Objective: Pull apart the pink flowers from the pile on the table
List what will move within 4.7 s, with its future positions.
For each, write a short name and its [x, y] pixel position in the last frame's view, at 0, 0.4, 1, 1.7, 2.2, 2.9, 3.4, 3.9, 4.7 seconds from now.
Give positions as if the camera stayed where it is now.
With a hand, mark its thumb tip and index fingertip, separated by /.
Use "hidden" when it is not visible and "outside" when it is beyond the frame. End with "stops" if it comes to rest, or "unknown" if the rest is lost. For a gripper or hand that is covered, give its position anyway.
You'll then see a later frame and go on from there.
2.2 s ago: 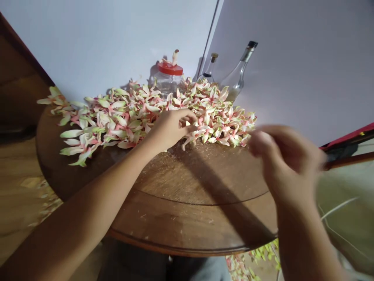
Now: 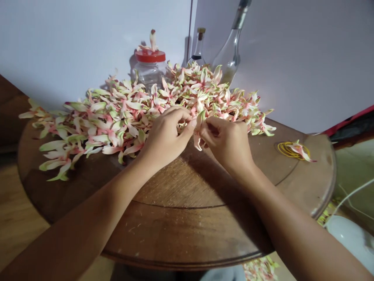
pink flower with green-tipped petals: [198, 131] [194, 135] [194, 132] [194, 130] [199, 118] [195, 112] [140, 105] [204, 131] [203, 121]
left hand: [195, 123]/[194, 126] [188, 125]/[191, 132] [191, 121]/[191, 130] [188, 123]/[189, 135] [179, 110]/[182, 123] [165, 104]/[171, 113] [135, 94]/[135, 99] [202, 119]/[199, 130] [196, 118]/[194, 114]
right hand: [204, 128]/[208, 141] [197, 129]/[204, 143] [197, 128]/[199, 141] [197, 127]/[200, 137] [217, 111]/[212, 125] [226, 106]/[216, 117] [262, 102]/[250, 111] [238, 102]/[227, 111] [213, 112]/[208, 123]

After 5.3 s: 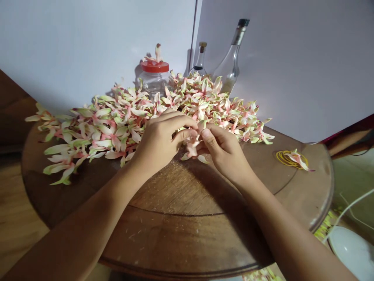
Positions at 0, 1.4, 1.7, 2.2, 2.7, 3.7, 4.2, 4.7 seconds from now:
pink flower with green-tipped petals: [196, 139] [195, 144] [197, 142] [195, 143] [193, 141] [196, 138] [197, 147] [199, 143]
left hand: [196, 131]/[199, 132] [187, 136]/[191, 140] [192, 134]/[198, 135] [190, 133]/[195, 136] [194, 131]/[192, 131] [190, 135]/[197, 136] [193, 133]/[195, 141] [196, 130]/[198, 137]
right hand: [202, 130]/[197, 142] [195, 139]/[197, 146] [194, 140]/[191, 147] [194, 140]/[194, 149] [195, 138]/[190, 145] [195, 135]/[193, 141] [198, 134]/[194, 143] [204, 130]/[198, 142]

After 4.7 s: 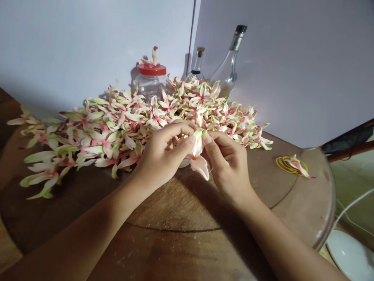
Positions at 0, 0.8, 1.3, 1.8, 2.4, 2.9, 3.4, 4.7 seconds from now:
pink flower with green-tipped petals: [198, 151] [200, 141] [196, 150] [197, 152] [197, 152] [197, 150] [194, 146] [195, 156]
left hand: [195, 137]/[197, 145] [199, 140]/[194, 128] [199, 140]/[199, 134] [199, 143]/[201, 133] [202, 143]/[201, 132] [198, 140]/[202, 134] [195, 136]/[198, 129] [208, 146]/[200, 160]
right hand: [204, 137]/[198, 150] [216, 132]/[221, 123] [199, 140]/[198, 146] [198, 139]/[201, 142] [200, 139]/[203, 142] [202, 138]/[200, 142] [200, 139]/[203, 136] [198, 143]/[195, 140]

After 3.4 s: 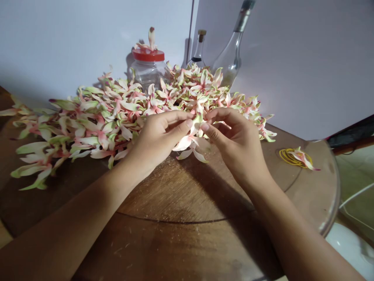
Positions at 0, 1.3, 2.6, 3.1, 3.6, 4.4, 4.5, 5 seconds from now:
pink flower with green-tipped petals: [194, 134] [195, 145] [198, 143] [197, 142] [199, 140] [196, 141] [194, 138] [188, 127]
left hand: [194, 123]/[198, 117] [209, 134]/[200, 150] [212, 133]/[208, 133] unknown
right hand: [200, 125]/[204, 124] [197, 130]/[194, 127] [199, 127]/[199, 118] [200, 127]/[199, 119] [202, 132]/[199, 132] [197, 134]/[197, 139] [196, 132]/[197, 138] [199, 133]/[196, 129]

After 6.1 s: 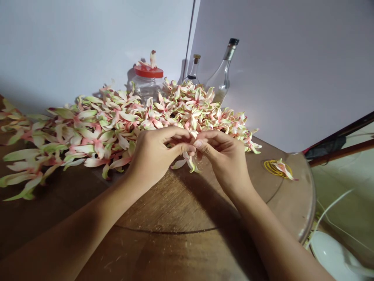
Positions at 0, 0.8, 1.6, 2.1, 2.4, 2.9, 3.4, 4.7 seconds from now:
left hand: [194, 145]/[193, 138] [191, 145]/[187, 161] [194, 145]/[190, 158] [196, 145]/[193, 154] [201, 147]/[193, 132] [199, 147]/[194, 142] [201, 146]/[193, 142] [189, 146]/[189, 139]
right hand: [192, 142]/[195, 141] [193, 144]/[190, 145] [191, 146]/[188, 141] [193, 145]/[188, 142] [194, 142]/[195, 137] [195, 142]/[196, 136] [195, 141]/[196, 137] [197, 146]/[192, 149]

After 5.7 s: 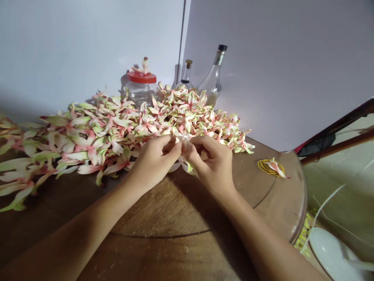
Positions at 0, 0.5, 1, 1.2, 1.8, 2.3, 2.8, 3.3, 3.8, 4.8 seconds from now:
pink flower with green-tipped petals: [184, 149] [184, 151] [184, 142] [186, 138] [193, 135] [178, 137] [174, 146] [170, 142] [178, 167] [180, 186]
left hand: [184, 145]/[182, 151] [180, 149]/[169, 164] [172, 136]/[163, 152] [169, 130]/[168, 141] [161, 126]/[164, 140] [160, 127]/[148, 145] [168, 132]/[150, 148] [156, 123]/[144, 141] [182, 162]/[179, 164] unknown
right hand: [187, 147]/[186, 149] [185, 148]/[188, 156] [199, 134]/[196, 146] [205, 132]/[200, 142] [219, 128]/[211, 143] [196, 136]/[197, 135] [185, 155]/[174, 148] [191, 154]/[178, 149] [205, 133]/[205, 128] [183, 148]/[180, 143]

